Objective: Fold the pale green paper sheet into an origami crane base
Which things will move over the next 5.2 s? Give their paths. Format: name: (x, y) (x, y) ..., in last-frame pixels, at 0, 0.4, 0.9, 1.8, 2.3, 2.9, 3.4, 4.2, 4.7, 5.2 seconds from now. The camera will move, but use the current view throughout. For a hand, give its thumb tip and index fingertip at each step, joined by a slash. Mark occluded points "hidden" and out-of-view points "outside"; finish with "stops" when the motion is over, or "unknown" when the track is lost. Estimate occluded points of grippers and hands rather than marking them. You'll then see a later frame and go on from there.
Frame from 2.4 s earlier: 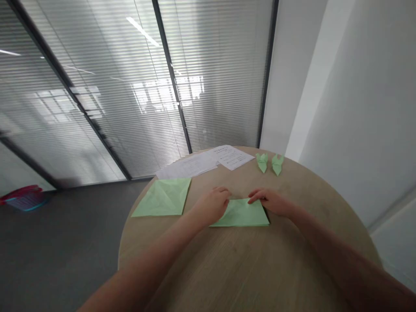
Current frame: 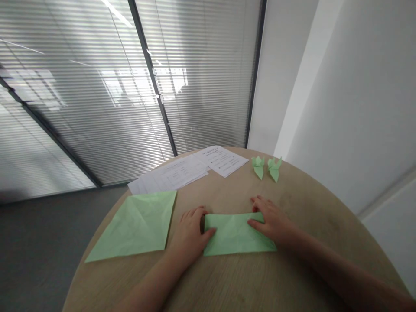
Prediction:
pale green folded origami paper: (237, 234) (235, 241) (221, 269) (223, 272) (224, 264) (218, 252) (223, 210) (223, 225) (232, 240) (222, 251)
left hand: (210, 228)/(207, 214) (212, 224)/(212, 211) (220, 234)/(217, 244) (226, 240)/(221, 251) (222, 246)/(222, 251) (210, 233)/(209, 243) (208, 222)/(203, 234) (219, 228)/(221, 232) (226, 232)/(223, 248) (213, 217)/(219, 228)
right hand: (251, 221)/(252, 214) (248, 220)/(250, 222) (242, 254)/(241, 248) (242, 258)/(234, 243) (239, 252)/(242, 258) (248, 240)/(247, 245) (263, 222)/(260, 224) (240, 264)/(236, 240) (244, 228)/(244, 221) (256, 241)/(235, 239)

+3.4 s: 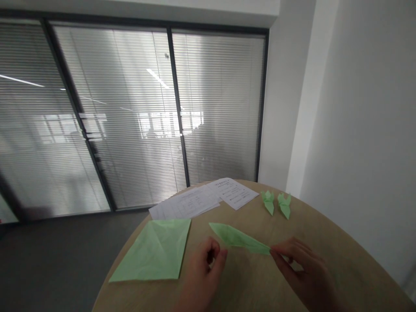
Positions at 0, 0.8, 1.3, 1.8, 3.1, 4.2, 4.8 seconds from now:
pale green folded origami paper: (237, 238) (237, 254) (246, 275) (237, 284) (238, 293) (247, 287) (244, 280)
left hand: (224, 248)/(219, 261) (234, 255)/(235, 263) (240, 262)/(237, 282) (228, 245)/(233, 260) (233, 258)/(234, 260) (244, 295)/(241, 284) (246, 281)/(234, 250)
right hand: (275, 254)/(272, 256) (254, 297)/(250, 270) (258, 263)/(257, 256) (270, 278)/(249, 271) (255, 277)/(252, 274) (276, 289)/(282, 304) (261, 281)/(247, 259)

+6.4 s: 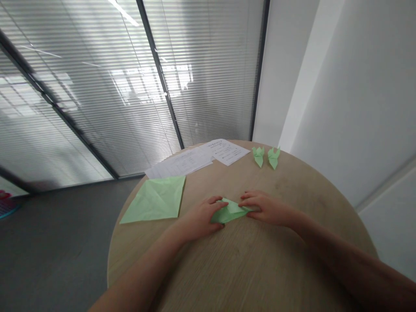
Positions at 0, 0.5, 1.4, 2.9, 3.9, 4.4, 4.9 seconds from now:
pale green folded origami paper: (229, 211) (228, 210) (217, 202) (238, 208) (227, 220) (232, 204) (233, 206)
left hand: (220, 227)/(229, 205) (214, 221)/(227, 205) (210, 194)/(216, 193) (222, 218)/(231, 199) (220, 197)/(220, 203) (224, 198)/(222, 210) (222, 198)/(217, 212)
right hand: (248, 215)/(238, 210) (246, 214)/(236, 212) (251, 185)/(241, 180) (249, 204)/(236, 197) (233, 206)/(238, 216) (242, 193)/(238, 201) (240, 195)/(244, 204)

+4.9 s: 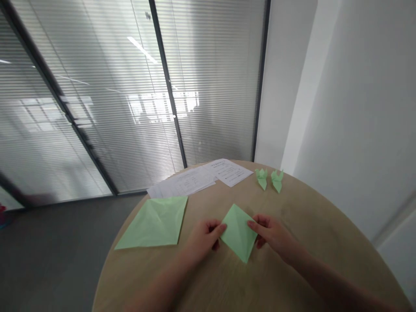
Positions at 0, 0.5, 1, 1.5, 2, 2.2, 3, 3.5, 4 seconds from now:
pale green folded origami paper: (239, 232) (246, 252) (247, 242) (241, 231) (237, 234) (236, 229) (234, 234) (241, 237) (241, 238)
left hand: (227, 223)/(222, 238) (233, 234)/(223, 250) (229, 227)/(223, 239) (223, 222)/(220, 234) (225, 224)/(223, 233) (224, 221)/(222, 231) (230, 225)/(230, 233) (232, 229)/(231, 217) (230, 226)/(231, 221)
right hand: (245, 220)/(250, 230) (242, 234)/(240, 239) (245, 227)/(242, 231) (244, 226)/(245, 231) (243, 229)/(244, 234) (244, 227)/(244, 231) (239, 239)/(235, 232) (244, 232)/(240, 211) (244, 230)/(238, 212)

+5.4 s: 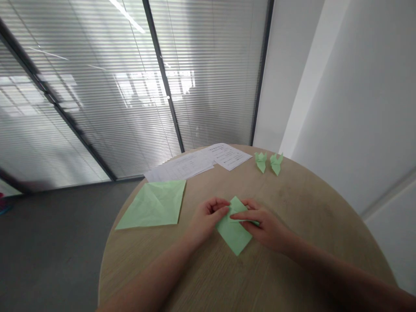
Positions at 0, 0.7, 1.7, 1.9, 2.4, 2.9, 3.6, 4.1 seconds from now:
pale green folded origami paper: (237, 225) (235, 224) (237, 220) (238, 222) (234, 220) (232, 218) (234, 210) (233, 209)
left hand: (230, 208)/(229, 207) (229, 206)/(228, 200) (233, 213)/(232, 224) (234, 213)/(232, 222) (230, 209)/(229, 218) (228, 205)/(228, 211) (227, 206)/(229, 205) (225, 207)/(226, 206)
right hand: (242, 222)/(229, 221) (238, 215)/(235, 197) (240, 212)/(244, 219) (238, 213)/(245, 220) (240, 209)/(244, 217) (239, 209)/(243, 221) (245, 201)/(244, 212) (248, 200)/(247, 210)

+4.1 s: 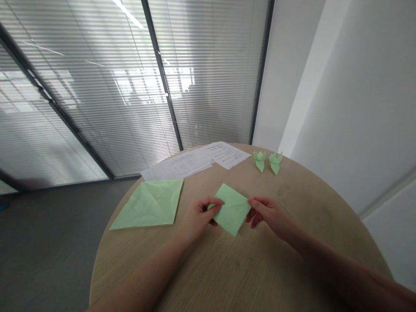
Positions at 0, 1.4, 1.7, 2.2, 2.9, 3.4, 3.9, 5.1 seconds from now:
pale green folded origami paper: (230, 209) (238, 209) (235, 217) (240, 216) (248, 233) (251, 239) stops
left hand: (222, 207)/(223, 206) (225, 206)/(212, 181) (226, 211)/(220, 190) (221, 209)/(223, 198) (235, 246)/(239, 247) (244, 253)/(250, 261) (236, 253)/(255, 259) (237, 259)/(259, 264)
right hand: (245, 200)/(244, 210) (245, 220)/(243, 221) (242, 223)/(239, 226) (244, 219)/(240, 212) (254, 227)/(248, 217) (256, 229)/(256, 232) stops

